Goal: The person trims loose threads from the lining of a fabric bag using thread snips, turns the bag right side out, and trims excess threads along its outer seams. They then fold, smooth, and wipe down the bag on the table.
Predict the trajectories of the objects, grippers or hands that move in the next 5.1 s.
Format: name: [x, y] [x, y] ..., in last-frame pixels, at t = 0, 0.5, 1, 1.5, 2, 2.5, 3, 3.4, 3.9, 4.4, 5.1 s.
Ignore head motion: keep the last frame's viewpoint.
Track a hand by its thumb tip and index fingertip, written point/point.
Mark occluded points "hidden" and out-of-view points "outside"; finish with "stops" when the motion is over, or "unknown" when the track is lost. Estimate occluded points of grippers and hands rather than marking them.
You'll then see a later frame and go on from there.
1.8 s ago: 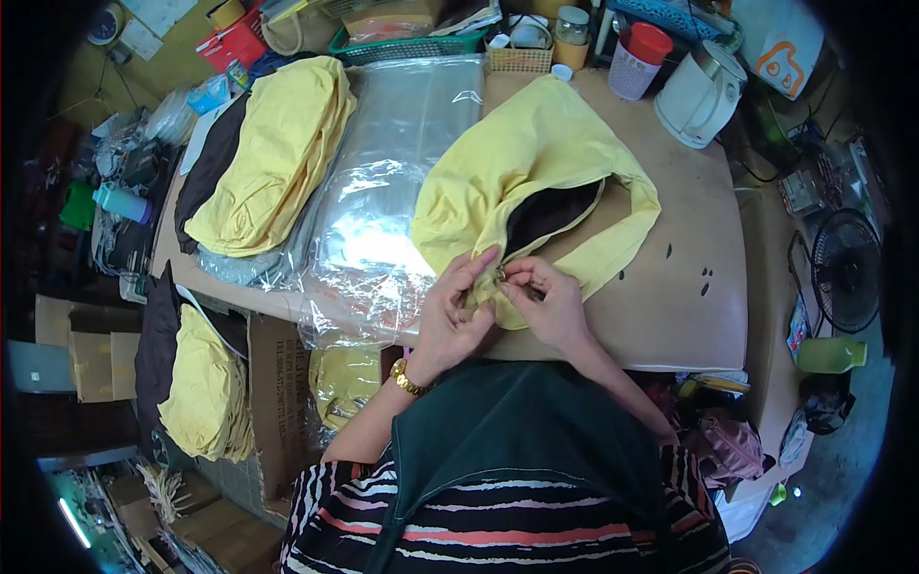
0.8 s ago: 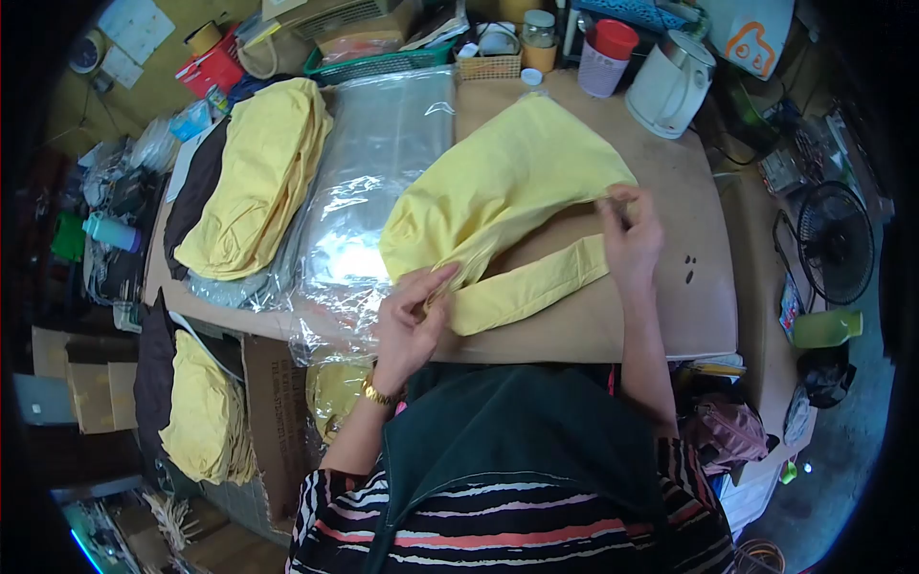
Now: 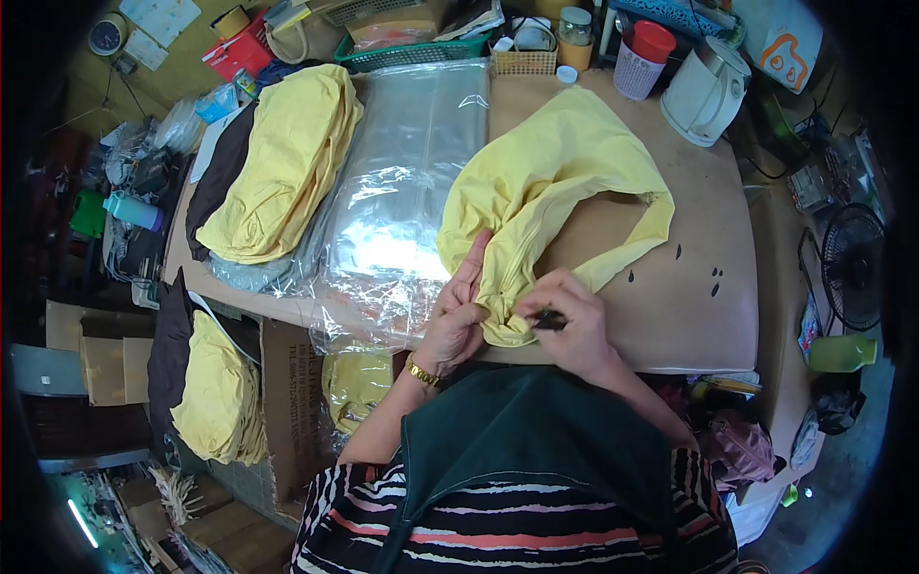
black thread snips: [544, 319] [542, 298] [558, 275] [527, 295] [526, 304] [546, 279] [556, 257] [550, 262] [560, 269] [568, 270] [545, 305]
left hand: [491, 317]/[488, 236] [499, 325]/[493, 237] [502, 307]/[499, 260] [500, 321]/[504, 269] [501, 300]/[507, 264] [503, 310]/[508, 278] [506, 309]/[492, 289] [516, 296]/[510, 284] [513, 293]/[499, 285] [525, 304]/[523, 289] [514, 296]/[507, 298]
right hand: [523, 324]/[513, 297] [516, 298]/[516, 282] [538, 281]/[544, 268] [538, 303]/[531, 284] [521, 303]/[527, 291] [524, 273]/[534, 270] [528, 259]/[528, 271] [523, 267]/[527, 281] [534, 271]/[533, 275] [537, 271]/[550, 281] [547, 313]/[560, 300]

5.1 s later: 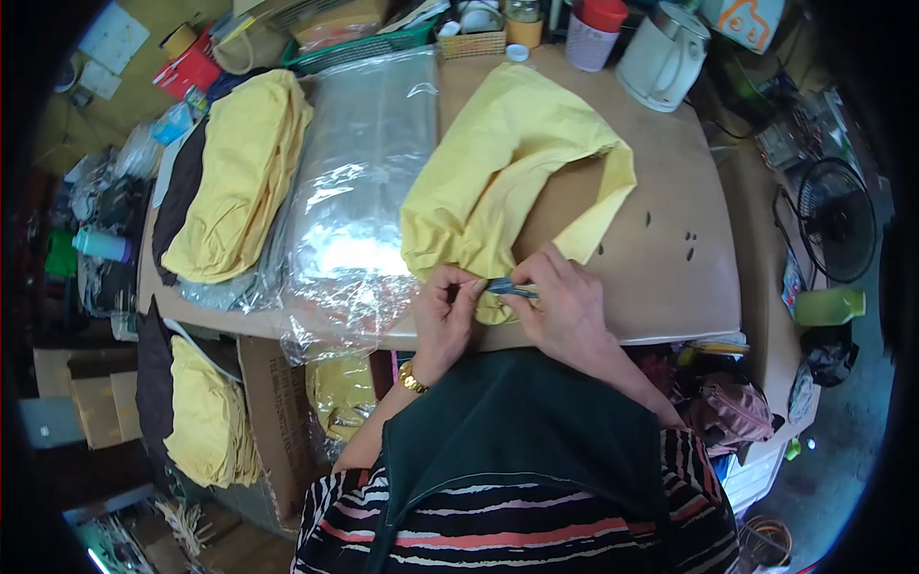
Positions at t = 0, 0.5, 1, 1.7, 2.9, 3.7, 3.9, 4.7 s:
yellow fabric shoulder bag: [498, 151] [498, 162] [485, 159] [423, 173] [488, 198] [479, 183] stops
black thread snips: [510, 288] [624, 118] [579, 87] stops
left hand: [479, 283]/[472, 285] [400, 264]/[383, 260] [329, 191]/[338, 193] [252, 148]/[274, 156] [434, 359]/[434, 321] [476, 307]/[491, 264] [482, 312]/[499, 276] unknown
right hand: [514, 296]/[525, 282] [618, 123]/[625, 117] [616, 188]/[618, 151] [694, 290]/[694, 299] [576, 303]/[578, 295] [549, 286]/[553, 275] [534, 302]/[537, 288] [623, 257]/[628, 247]

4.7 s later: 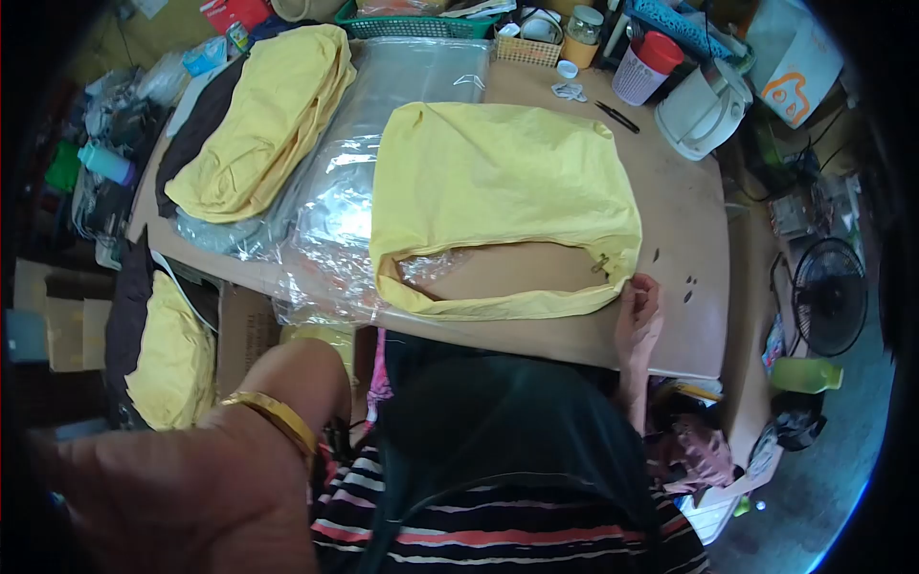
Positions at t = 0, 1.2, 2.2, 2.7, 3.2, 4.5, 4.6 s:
yellow fabric shoulder bag: [505, 184] [522, 174] [515, 174] [504, 177] [511, 176] [527, 175] [531, 179]
right hand: [629, 285]/[634, 277] [588, 253]/[563, 258] [592, 253]/[575, 264] [581, 252]/[567, 268] [582, 252]/[574, 268] [588, 252]/[579, 240] [596, 251]/[588, 239]

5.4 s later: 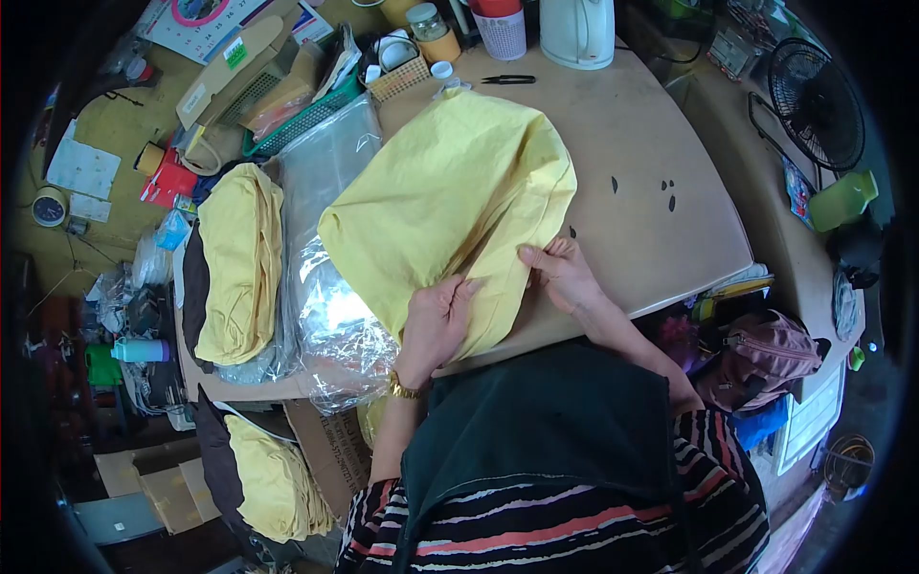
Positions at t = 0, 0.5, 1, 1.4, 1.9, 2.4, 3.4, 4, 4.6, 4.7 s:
yellow fabric shoulder bag: [438, 198] [436, 195] [428, 197] [430, 170] [436, 164] [433, 158] [452, 199] [460, 234] stops
left hand: [475, 281]/[464, 299] [482, 267]/[474, 274] [461, 326]/[447, 313] [435, 277]/[426, 266] [432, 263]/[422, 259] [411, 264]/[427, 265] [353, 320]/[383, 319] [344, 221]/[336, 210] [352, 230]/[340, 214] [350, 228]/[339, 214]
right hand: [520, 248]/[508, 245] [506, 274]/[500, 264] [538, 248]/[542, 243] [553, 226]/[557, 227] [508, 239]/[524, 223] [469, 224]/[495, 215] [570, 247]/[584, 241] [515, 157]/[521, 134] [531, 123]/[534, 123] [526, 123]/[530, 125]

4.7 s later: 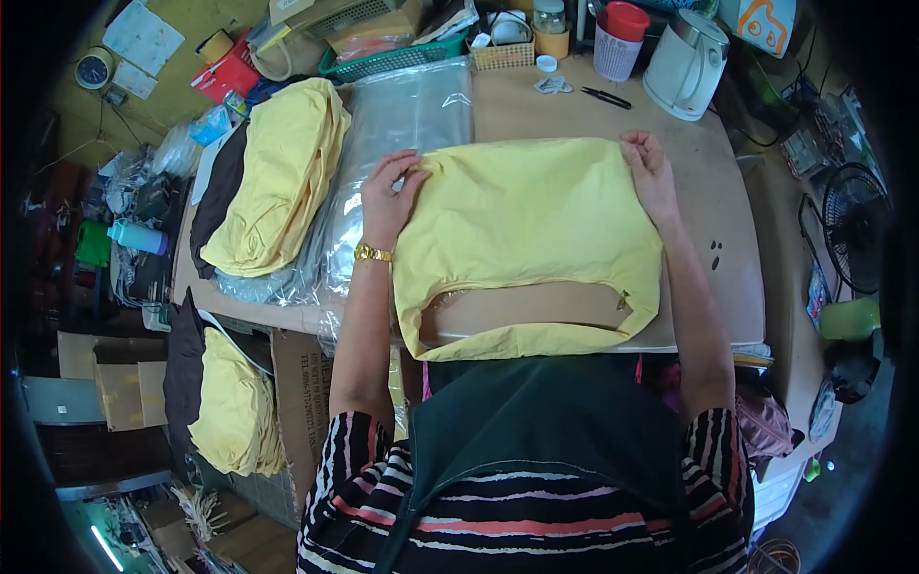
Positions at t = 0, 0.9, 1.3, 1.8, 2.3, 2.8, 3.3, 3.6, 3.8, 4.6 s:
yellow fabric shoulder bag: [526, 222] [534, 218] [542, 215] [551, 202] [555, 205] [546, 15] [545, 209] [537, 208] [534, 203] [540, 228]
left hand: [424, 176]/[419, 158] [414, 161]/[408, 159] [410, 159]/[408, 163] [447, 215]/[432, 184] [440, 144]/[433, 151] [294, 38]/[306, 37] [431, 269]/[427, 260] [433, 249]/[416, 225] [438, 250]/[426, 219] [421, 221]/[422, 229]
right hand: [624, 145]/[625, 147] [634, 145]/[634, 149] [653, 132]/[653, 141] [642, 186]/[655, 158] [645, 136]/[649, 139] [776, 42]/[772, 42] [674, 266]/[679, 260] [653, 255]/[659, 240] [654, 243]/[653, 235] [673, 208]/[665, 213]

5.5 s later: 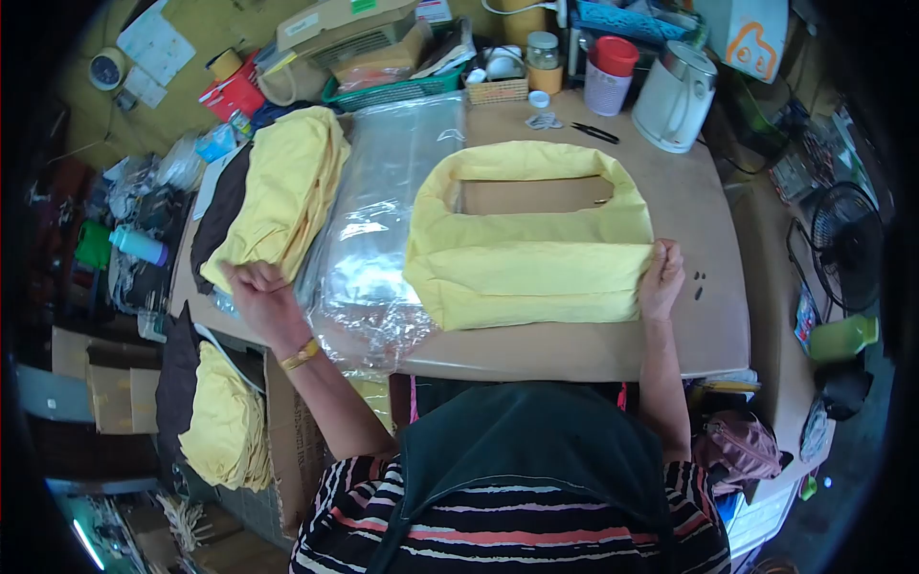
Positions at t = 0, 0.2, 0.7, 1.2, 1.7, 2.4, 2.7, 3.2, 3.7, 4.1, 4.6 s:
yellow fabric shoulder bag: [531, 258] [531, 258] [529, 260] [533, 250] [530, 243] [549, 254] [556, 260] [550, 248] [549, 239] [558, 255] [564, 264]
left hand: [253, 263]/[261, 255] [256, 284]/[247, 274] [424, 251]/[418, 266] [419, 254]/[407, 254] [455, 300]/[459, 311] [449, 262]/[442, 258] [426, 248]/[430, 260] [445, 279]/[402, 232] [445, 293]/[415, 268] [457, 312]/[455, 320] [488, 285]/[486, 260]
right hand: [659, 245]/[652, 246] [662, 243]/[655, 246] [667, 243]/[660, 251] [649, 232]/[654, 232] [434, 238]/[449, 239] [660, 213]/[671, 210] [655, 228]/[654, 240] [679, 255]/[706, 249] [643, 282]/[668, 273] [651, 292]/[675, 278] [650, 279]/[649, 257]

